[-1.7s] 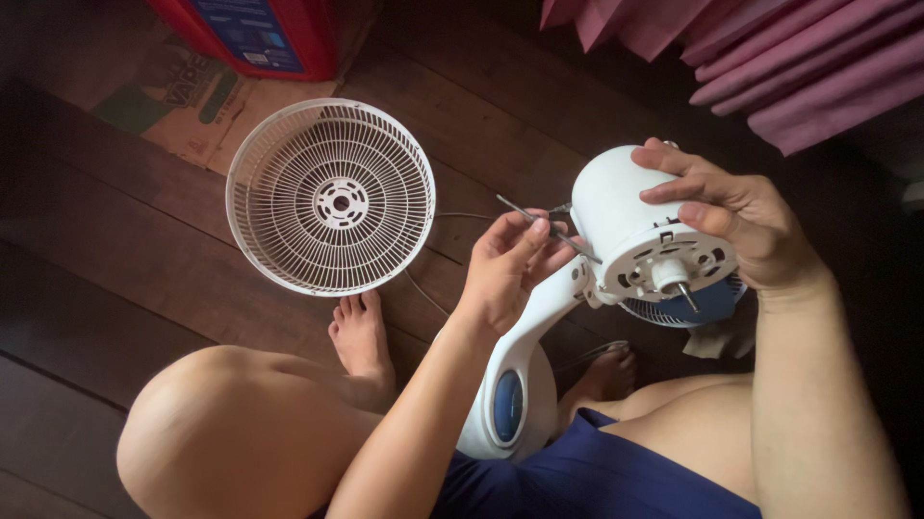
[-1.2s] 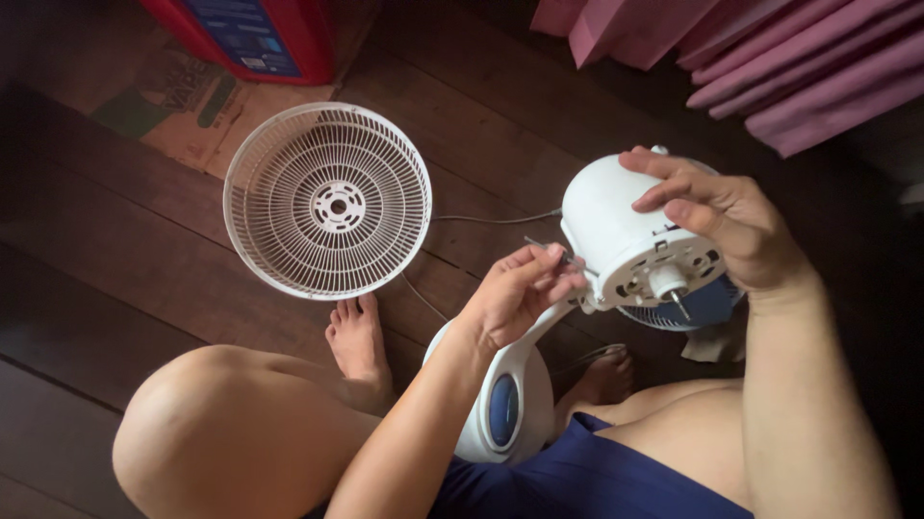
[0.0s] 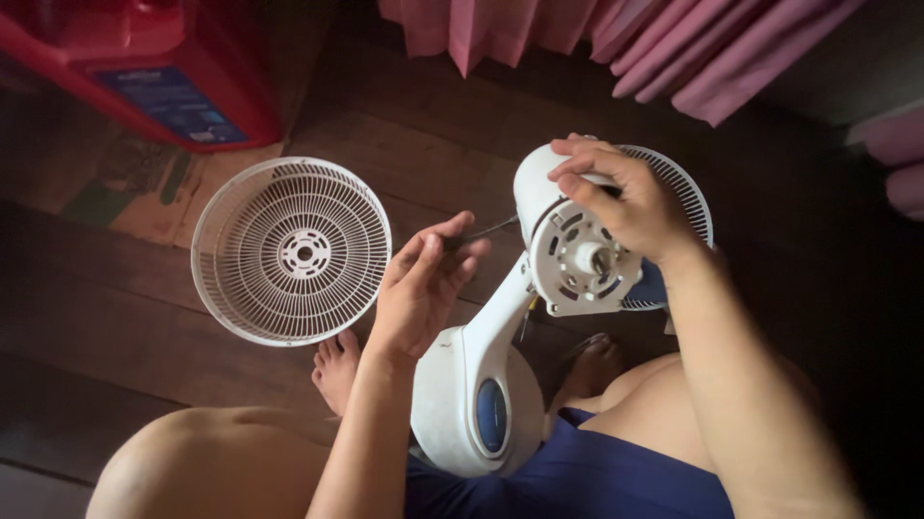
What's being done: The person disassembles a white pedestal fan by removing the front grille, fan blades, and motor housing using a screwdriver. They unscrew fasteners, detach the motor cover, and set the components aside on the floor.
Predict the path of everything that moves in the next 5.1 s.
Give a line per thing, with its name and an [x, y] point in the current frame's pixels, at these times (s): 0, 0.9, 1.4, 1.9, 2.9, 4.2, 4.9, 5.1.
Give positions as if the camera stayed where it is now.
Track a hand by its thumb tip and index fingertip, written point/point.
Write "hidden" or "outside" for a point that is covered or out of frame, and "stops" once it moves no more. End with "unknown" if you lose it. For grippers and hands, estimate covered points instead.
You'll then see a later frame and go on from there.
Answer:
white fan body with motor and base: [520, 284] [540, 294] [534, 306] [553, 265] [495, 284] [509, 276] [521, 282] [522, 280]
round white slotted motor cover: [586, 258] [602, 261] [614, 280] [529, 379] [330, 263] [333, 278] stops
thin gray metal screwdriver: [471, 236] hidden hidden hidden [339, 342] hidden hidden hidden
left hand: [430, 239]/[453, 230] [563, 279]/[557, 266] [556, 297]/[553, 281] [461, 372]/[458, 356] [324, 278]/[317, 277] [445, 250]/[458, 222] [537, 284]/[527, 267] [534, 286]/[524, 270]
right hand: [565, 188]/[557, 184] [603, 166]/[558, 179] [662, 128]/[564, 173] [647, 153]/[586, 159] [604, 204]/[558, 192] [595, 187]/[537, 189] [576, 182]/[550, 176] [575, 187]/[555, 174]

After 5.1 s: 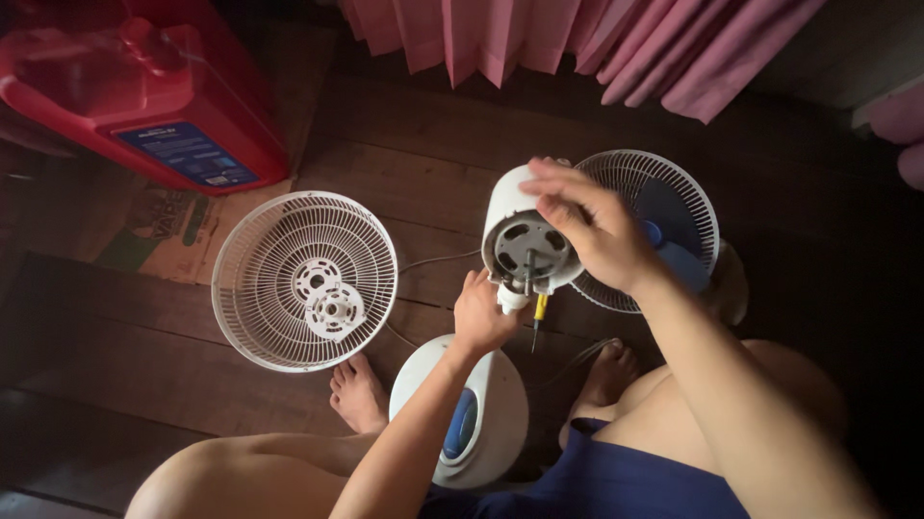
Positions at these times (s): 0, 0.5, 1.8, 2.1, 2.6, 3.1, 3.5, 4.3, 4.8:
left hand: [528, 303]/[517, 288] [527, 295]/[513, 281] [526, 293]/[504, 279] [528, 293]/[505, 279] [526, 293]/[506, 284] [530, 291]/[506, 276] [522, 289]/[504, 273] [525, 295]/[509, 280] [525, 292]/[505, 268]
right hand: [544, 207]/[526, 195] [574, 194]/[556, 173] [565, 207]/[554, 155] [565, 195]/[543, 160] [565, 188]/[537, 163] [551, 237]/[544, 235] [524, 266]/[518, 262] [514, 274]/[508, 262] [598, 219]/[592, 218]

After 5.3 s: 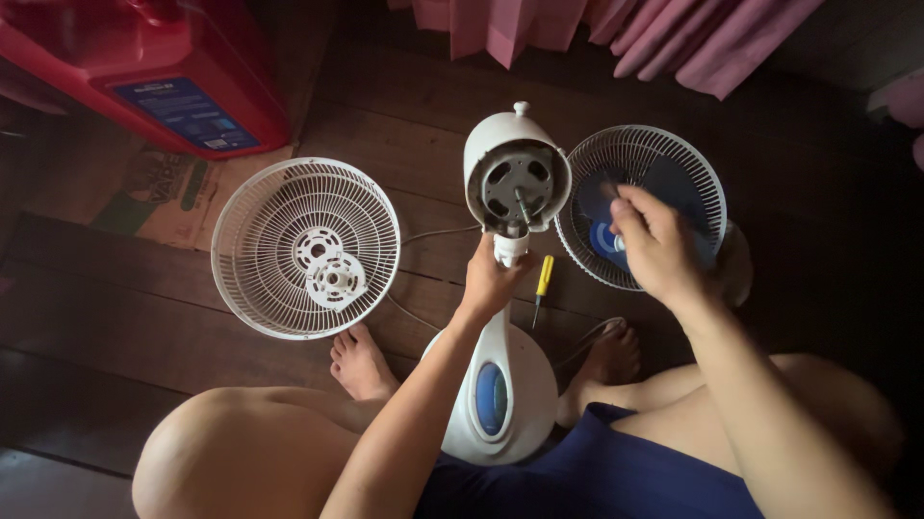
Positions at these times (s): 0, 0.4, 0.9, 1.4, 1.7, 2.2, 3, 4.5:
thin gray metal screwdriver: [612, 198] [601, 202] [620, 216] [621, 226] [602, 240] [584, 252] [631, 235] [560, 252]
right hand: [613, 205]/[601, 195] [606, 229]/[600, 201] [614, 226]/[627, 211] [614, 230]/[622, 217] [583, 245]/[595, 230] [561, 252]/[573, 237] [617, 230]/[633, 227] [549, 255]/[561, 237]

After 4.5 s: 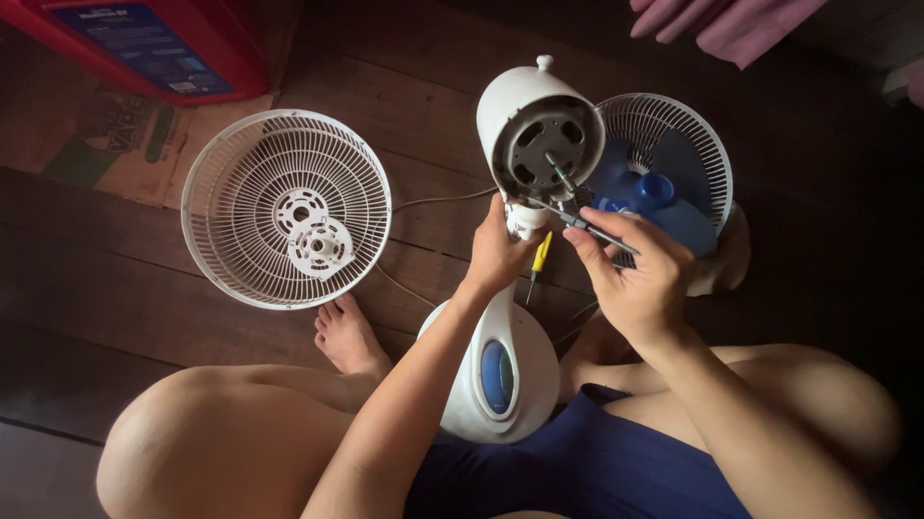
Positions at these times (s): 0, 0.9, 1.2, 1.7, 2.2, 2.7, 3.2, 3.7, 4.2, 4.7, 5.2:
white fan body with motor and base: [524, 219] [518, 217] [518, 217] [526, 216] [531, 213] [535, 211] [545, 212] [544, 218] [548, 217] [550, 212] [529, 211]
thin gray metal screwdriver: [585, 225] [553, 256] [567, 243] [675, 197] [688, 200] [677, 220] [596, 246] [611, 246] [615, 246] [613, 240] [603, 222]
left hand: [550, 228]/[521, 194] [543, 226]/[519, 193] [544, 226]/[520, 192] [549, 228]/[523, 192] [564, 218]/[525, 191] [567, 221]/[524, 198] [563, 236]/[537, 197] [563, 241]/[534, 199] [567, 239]/[538, 200] [574, 234]/[538, 201] [553, 243]/[557, 219]
right hand: [572, 228]/[586, 208] [541, 257]/[557, 242] [556, 242]/[572, 230] [676, 196]/[677, 197] [694, 185]/[677, 188] [688, 205]/[668, 209] [554, 240]/[562, 222] [575, 237]/[579, 229] [578, 239]/[583, 227] [578, 235]/[585, 222] [569, 223]/[573, 206]

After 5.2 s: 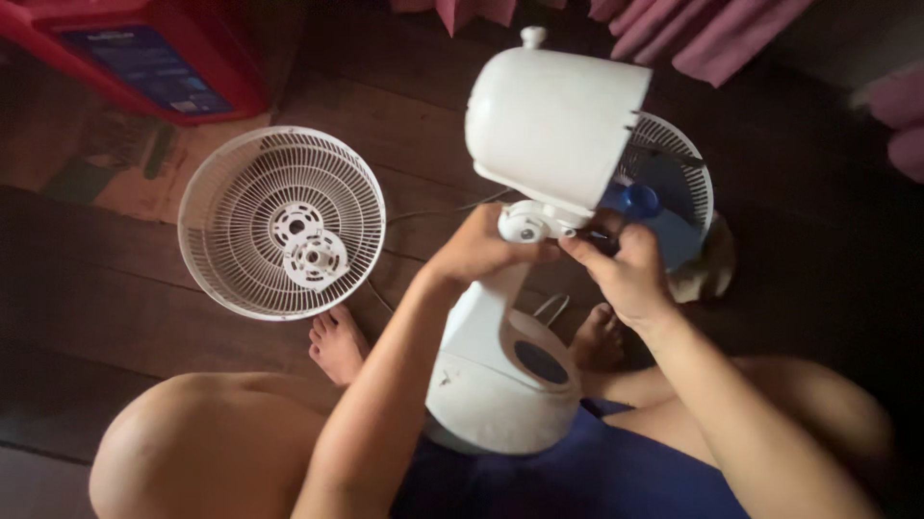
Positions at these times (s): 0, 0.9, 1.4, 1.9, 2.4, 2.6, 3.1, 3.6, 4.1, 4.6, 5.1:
white fan body with motor and base: [525, 225] [483, 224] [481, 225] [481, 225] [482, 224] [483, 224] [484, 224] [484, 224] [489, 223] stops
thin gray metal screwdriver: [595, 235] [550, 244] [532, 235] [533, 237] [536, 235] [536, 235] [536, 235] [538, 234] [535, 226] [543, 230] [546, 231]
left hand: [549, 254]/[552, 232] [499, 236]/[486, 224] [502, 236]/[482, 224] [502, 238]/[482, 226] [501, 238]/[483, 227] [502, 238]/[482, 225] [503, 239]/[482, 226] [504, 237]/[485, 226] [513, 241]/[486, 222] stops
right hand: [563, 236]/[567, 220] [545, 249]/[553, 235] [537, 242]/[540, 242] [540, 240]/[542, 241] [546, 238]/[540, 243] [543, 238]/[546, 236] [541, 239]/[544, 236] [542, 239]/[547, 236] [555, 244]/[552, 225] [545, 245]/[552, 226] [545, 246]/[558, 233]

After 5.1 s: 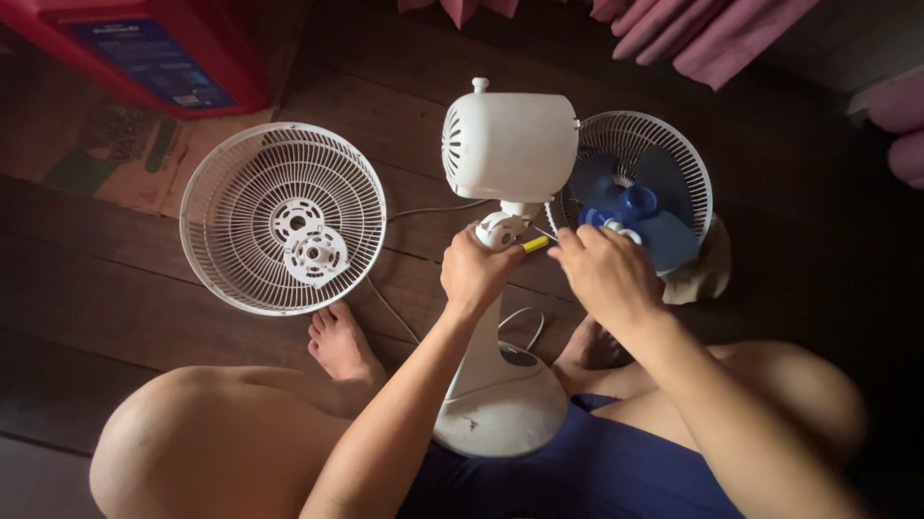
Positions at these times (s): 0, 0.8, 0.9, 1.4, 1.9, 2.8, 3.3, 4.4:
white fan body with motor and base: [500, 231] [498, 231] [499, 231] [498, 232] [500, 231] [481, 234] [474, 228] [482, 220]
thin gray metal screwdriver: [552, 238] [560, 246] [561, 243] [552, 236] [552, 237] [557, 281] hidden hidden
yellow-handled screwdriver: [533, 245] [533, 245] [533, 245] [533, 245] [533, 245] [533, 245] [542, 218] [602, 192]
left hand: [520, 250]/[493, 230] [519, 249]/[495, 230] [520, 249]/[495, 229] [521, 249]/[495, 229] [521, 248]/[495, 228] [493, 248]/[488, 225] [496, 238]/[495, 228] [498, 230]/[495, 220]
right hand: [551, 254]/[563, 240] [553, 253]/[564, 227] [548, 250]/[571, 243] [564, 246]/[564, 237] [557, 242]/[564, 233] [552, 287]/[552, 275] [521, 268]/[519, 257] [575, 241]/[578, 222]

